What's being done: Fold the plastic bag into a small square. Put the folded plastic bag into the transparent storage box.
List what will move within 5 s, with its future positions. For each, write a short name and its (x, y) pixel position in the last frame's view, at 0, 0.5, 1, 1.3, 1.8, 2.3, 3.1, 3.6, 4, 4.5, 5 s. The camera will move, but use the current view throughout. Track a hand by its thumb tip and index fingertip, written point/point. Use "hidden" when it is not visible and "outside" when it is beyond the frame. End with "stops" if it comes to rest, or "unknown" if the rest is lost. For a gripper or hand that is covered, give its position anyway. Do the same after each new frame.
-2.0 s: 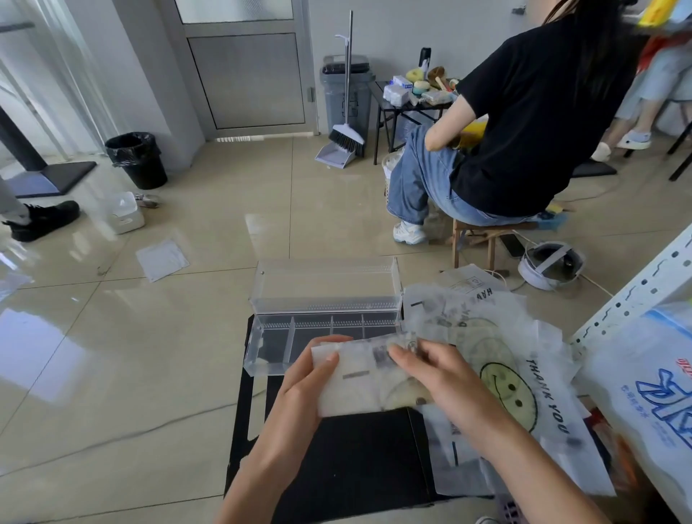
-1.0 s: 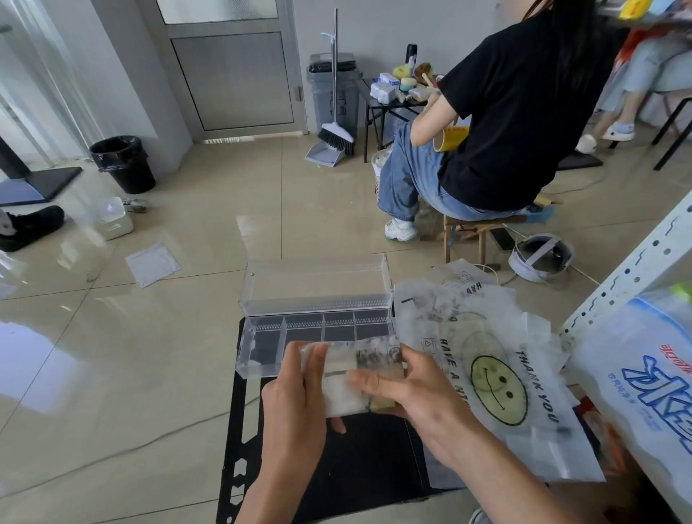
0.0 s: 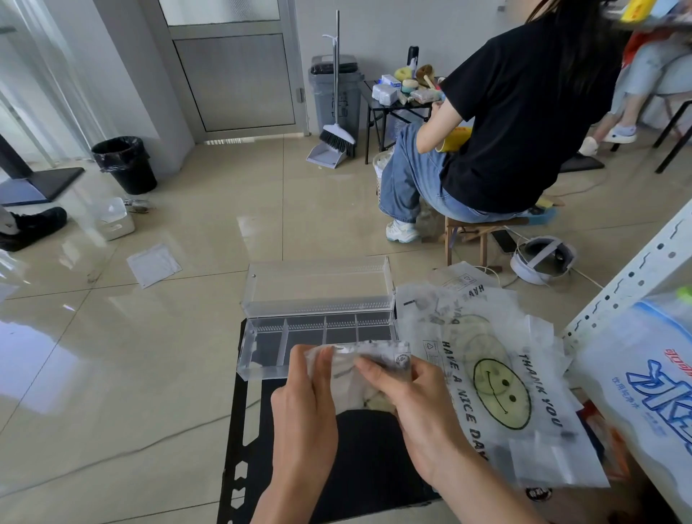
translucent smiley plastic bag: (355, 376) (343, 354) (338, 359) (340, 372) (350, 382) (367, 338) (261, 339) (256, 336) (255, 341) stops
left hand: (324, 349)/(332, 366) (333, 356)/(346, 350) (327, 349)/(348, 335) (311, 344)/(348, 355) (324, 346)/(352, 365) (331, 332)/(342, 337) (243, 345)/(254, 330) (265, 373)/(273, 338) (267, 378)/(275, 358) (265, 374)/(271, 368) (264, 371)/(274, 371)
right hand: (355, 362)/(358, 360) (346, 362)/(346, 330) (339, 353)/(338, 327) (334, 378)/(336, 370) (346, 359)/(343, 385) (377, 336)/(378, 340) (281, 347)/(277, 353) (268, 327)/(278, 333) (273, 328)/(279, 327) (272, 331)/(275, 337) (281, 338)/(267, 333)

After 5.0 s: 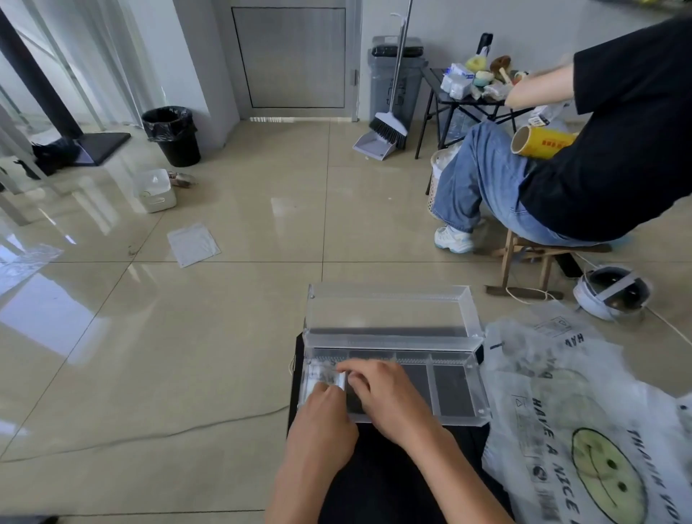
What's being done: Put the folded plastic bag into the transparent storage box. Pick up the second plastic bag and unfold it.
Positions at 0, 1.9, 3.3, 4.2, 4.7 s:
translucent smiley plastic bag: (322, 377) outside stops
translucent smiley plastic bag: (603, 470) (538, 492) (495, 492) (459, 403) (424, 453)
left hand: (333, 411)/(342, 411) outside (411, 501)/(443, 491) outside/(549, 485) (427, 493)/(473, 474)
right hand: (352, 373)/(335, 363) outside/(691, 437) outside outside/(508, 510) outside

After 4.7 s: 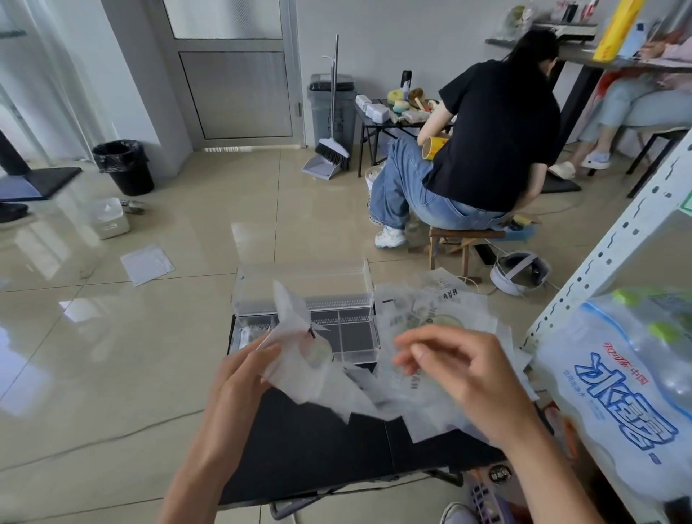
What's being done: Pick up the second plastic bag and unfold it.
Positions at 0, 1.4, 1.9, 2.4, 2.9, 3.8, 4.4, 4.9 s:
translucent smiley plastic bag: (314, 365) (367, 407) (366, 402) (363, 391) (369, 399) (364, 402) (365, 382) (383, 405)
left hand: (278, 347)/(308, 335) (283, 370)/(296, 363) (265, 368)/(282, 357) (274, 365)/(283, 333) (254, 344)/(286, 364) (276, 353)/(271, 334) (292, 353)/(313, 372) (307, 391)/(307, 344)
right hand: (416, 351)/(400, 344) (436, 333)/(437, 316) (440, 343)/(431, 325) (445, 343)/(437, 336) (481, 335)/(449, 347) (441, 338)/(443, 323) (446, 343)/(433, 337) (448, 346)/(437, 342)

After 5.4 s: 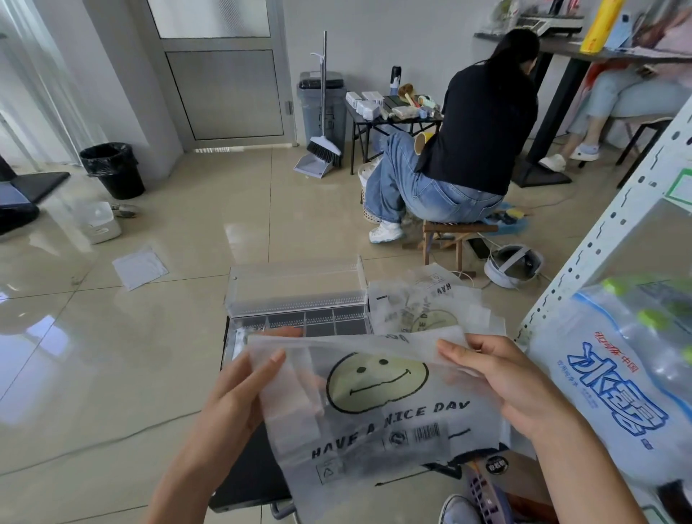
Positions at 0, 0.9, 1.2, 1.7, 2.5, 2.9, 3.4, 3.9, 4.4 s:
translucent smiley plastic bag: (378, 408) (373, 409) (376, 413) (372, 400) (376, 406) (362, 382) (352, 402) (363, 403) (350, 410)
left hand: (286, 361)/(302, 342) (286, 383)/(304, 346) (274, 375)/(285, 369) (287, 386)/(303, 350) (251, 347)/(294, 368) (296, 365)/(285, 346) (279, 365)/(276, 350) (285, 370)/(289, 355) (281, 372)/(285, 355)
right hand: (440, 346)/(427, 344) (434, 348)/(423, 345) (435, 347)/(425, 342) (437, 342)/(426, 338) (434, 339)/(424, 335) (439, 323)/(424, 336) (450, 394)/(422, 312) (451, 342)/(436, 327) (436, 364)/(420, 368)

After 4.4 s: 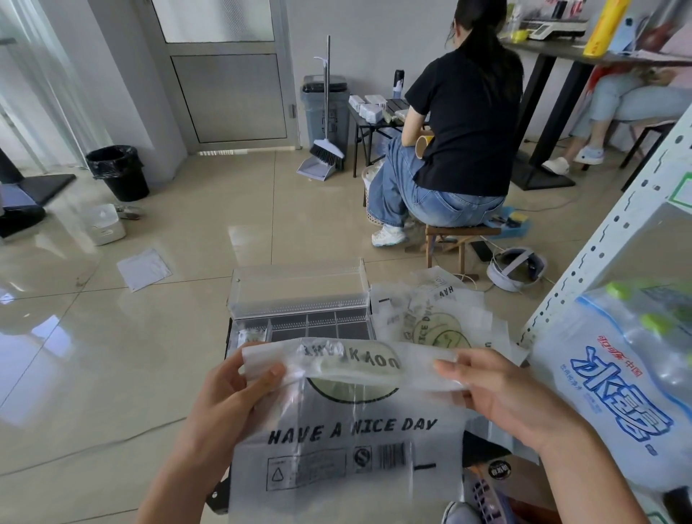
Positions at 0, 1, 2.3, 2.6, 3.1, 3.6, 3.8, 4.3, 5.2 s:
translucent smiley plastic bag: (351, 413) (365, 409) (368, 383) (364, 385) (361, 379) (366, 376) (364, 378) (362, 388) (373, 384)
left hand: (283, 374)/(287, 357) (292, 381)/(290, 357) (270, 359)/(287, 338) (238, 338)/(274, 366) (283, 364)/(280, 359) (298, 367)/(297, 354) (294, 379)/(302, 377) (299, 402)/(303, 389) (277, 387)/(302, 383)
right hand: (438, 367)/(422, 371) (439, 366)/(425, 335) (451, 342)/(442, 325) (471, 336)/(445, 344) (434, 354)/(428, 335) (439, 361)/(428, 336) (437, 372)/(427, 344) (433, 375)/(430, 371) (463, 338)/(438, 368)

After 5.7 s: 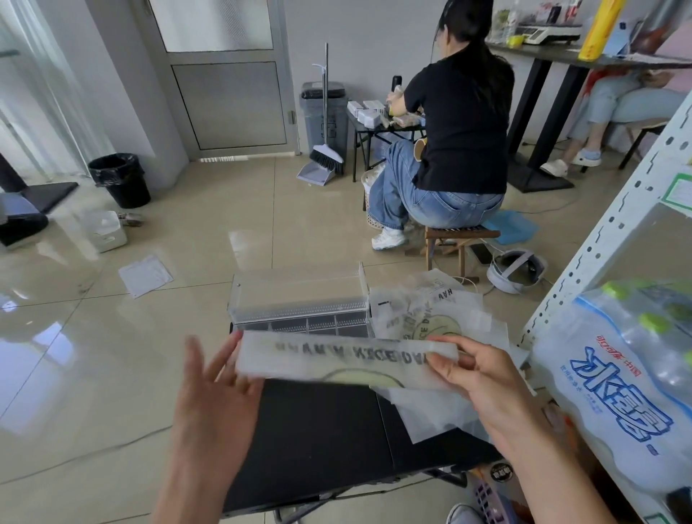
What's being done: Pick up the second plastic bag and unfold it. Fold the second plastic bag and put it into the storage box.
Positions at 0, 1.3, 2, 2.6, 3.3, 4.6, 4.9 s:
translucent smiley plastic bag: (348, 361) (352, 414) (361, 411) (368, 404) (369, 419) (325, 400) (316, 392)
left hand: (222, 333)/(262, 337) (310, 353)/(341, 355) (351, 399)/(356, 382) (352, 393)/(353, 385) (344, 391)/(354, 388) (322, 355)/(339, 357) (302, 351)/(331, 352)
right hand: (428, 361)/(426, 339) (348, 403)/(334, 422) (366, 388)/(359, 383) (380, 388)/(371, 383) (371, 393)/(371, 387) (321, 411)/(317, 416) (303, 416)/(312, 455)

